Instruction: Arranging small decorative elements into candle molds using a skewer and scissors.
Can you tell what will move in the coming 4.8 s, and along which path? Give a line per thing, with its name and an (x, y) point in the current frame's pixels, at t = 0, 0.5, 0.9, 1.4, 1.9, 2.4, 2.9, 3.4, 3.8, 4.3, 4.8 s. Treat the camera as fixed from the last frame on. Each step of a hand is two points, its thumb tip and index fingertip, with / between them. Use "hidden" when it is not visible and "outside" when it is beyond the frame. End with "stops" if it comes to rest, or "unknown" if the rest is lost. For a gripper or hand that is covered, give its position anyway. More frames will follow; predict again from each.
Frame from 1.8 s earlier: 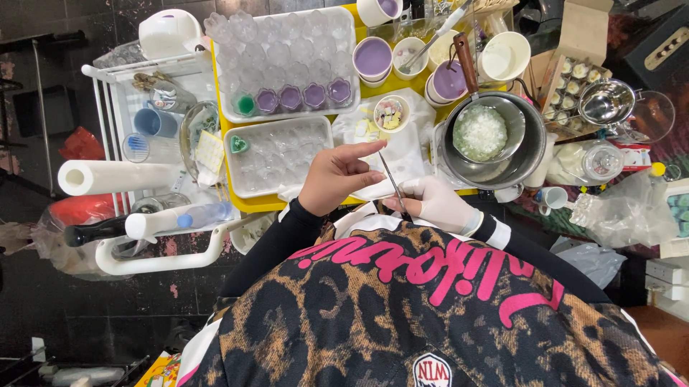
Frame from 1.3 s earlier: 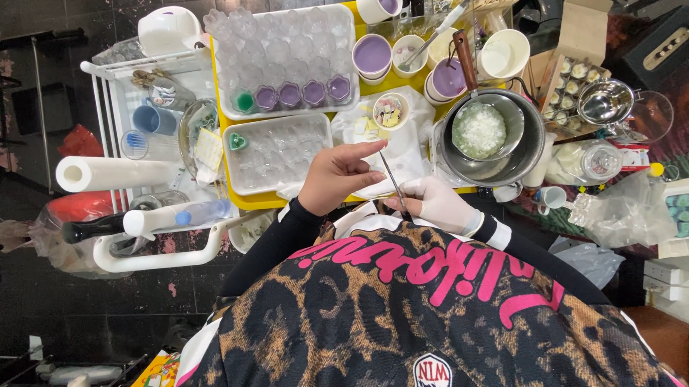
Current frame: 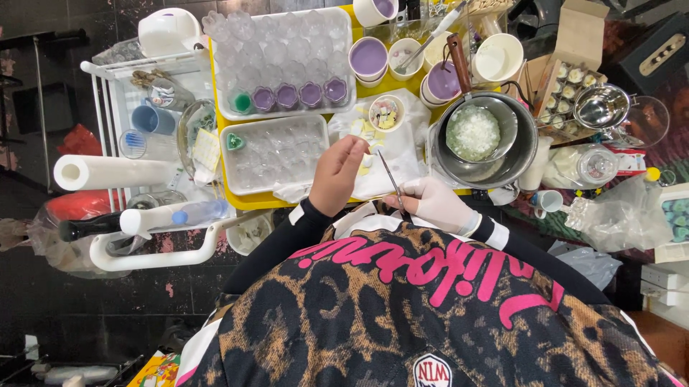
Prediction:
small metal scissors: (393, 183) (393, 184) (394, 185) (398, 182) (396, 190) (397, 193) (397, 189) (412, 179) (404, 179) (395, 180) (403, 172)
small pale decorative piece: hidden hidden hidden hidden hidden hidden hidden hidden hidden (355, 157) (369, 174)
left hand: (360, 145)/(368, 155) (370, 152)/(373, 156) (375, 155)/(376, 160) (352, 140)/(365, 146) (381, 169)/(391, 150) (382, 178)/(390, 171) (381, 175)/(387, 167) (401, 115)/(399, 111) (377, 107)/(382, 100) (351, 158)/(357, 125) (363, 170)/(357, 152)
right hand: (389, 202)/(389, 207) (388, 203)/(391, 211) (386, 203)/(378, 202) (392, 201)/(398, 211) (390, 207)/(405, 217) (393, 211)/(420, 220) (396, 212)/(426, 219) (405, 196)/(409, 206) (398, 196)/(403, 207) (390, 197)/(389, 205) (392, 190)/(391, 204)

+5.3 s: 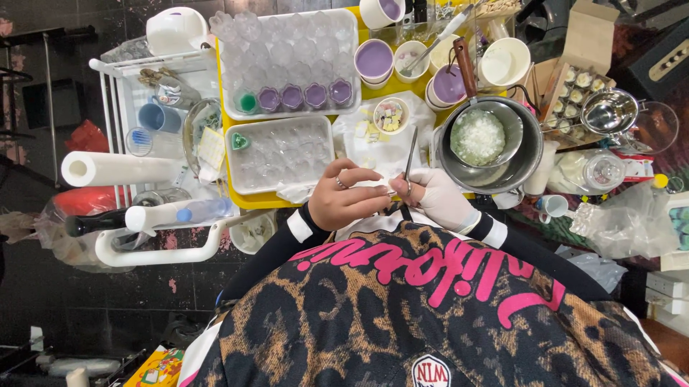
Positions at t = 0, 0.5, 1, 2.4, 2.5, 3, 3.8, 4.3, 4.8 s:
small metal scissors: (409, 163) (414, 164) (409, 173) (398, 183) (397, 182) (397, 178) (394, 191) (421, 180) (422, 179)
small pale decorative piece: (390, 193) (386, 173) (384, 150) (390, 151) (391, 152) (389, 151) hidden hidden hidden
left hand: (379, 202)/(387, 198) (381, 171)/(384, 173) (375, 142)/(377, 151) (387, 147)/(387, 154) (387, 147)/(387, 154) (385, 146)/(385, 155) (378, 183)/(390, 175) (384, 131)/(389, 121) (398, 104)/(389, 98)
right hand: (397, 181)/(393, 192) (398, 173)/(404, 181) (397, 195)/(396, 199) (389, 203)/(387, 208) (388, 203)/(389, 209) (390, 199)/(388, 203) (395, 214)/(424, 222) (415, 201)/(419, 210) (416, 198)/(416, 206)

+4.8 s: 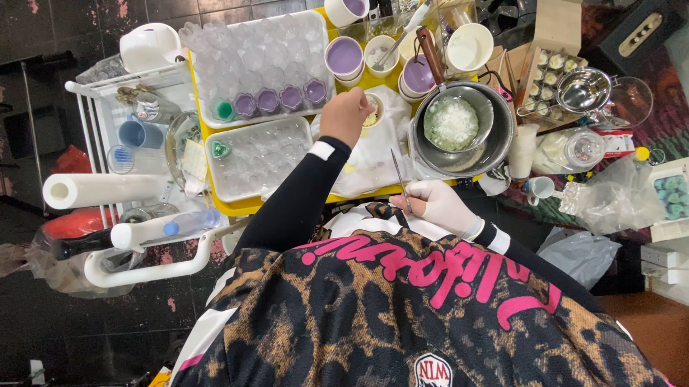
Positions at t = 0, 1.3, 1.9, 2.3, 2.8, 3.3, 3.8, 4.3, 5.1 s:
small metal scissors: (402, 183) (378, 186) (375, 193) (379, 194) (379, 193) stops
small pale decorative piece: hidden (345, 156) (355, 156) (361, 163) (364, 166) (365, 165) (365, 163) (361, 164) (352, 165)
left hand: (373, 109)/(363, 103) (343, 162)/(342, 156) (346, 158)/(340, 133) (350, 162)/(339, 133) (353, 164)/(329, 131) (354, 163)/(329, 131) (355, 161)/(335, 133) (356, 161)/(358, 165) (353, 170)/(342, 148)
right hand: (397, 201)/(398, 210) (374, 206)/(377, 213) (369, 213)/(375, 215) (373, 212)/(372, 213) (373, 212)/(376, 214) (373, 210)/(374, 214) (375, 207)/(375, 211) (377, 205)/(376, 209) (376, 210)/(388, 216)

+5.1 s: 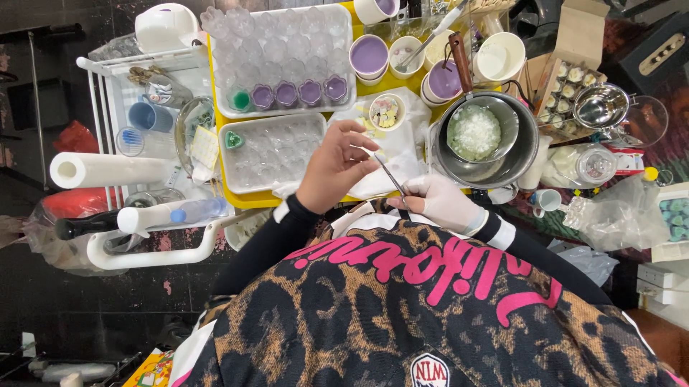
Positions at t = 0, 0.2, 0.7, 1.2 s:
left hand: (373, 160)/(364, 137) (374, 177)/(380, 164) (377, 186)/(389, 171) (372, 176)/(383, 153)
right hand: (392, 203)/(403, 211) (392, 208)/(406, 215) (396, 211)/(416, 220) (408, 207)/(431, 212)

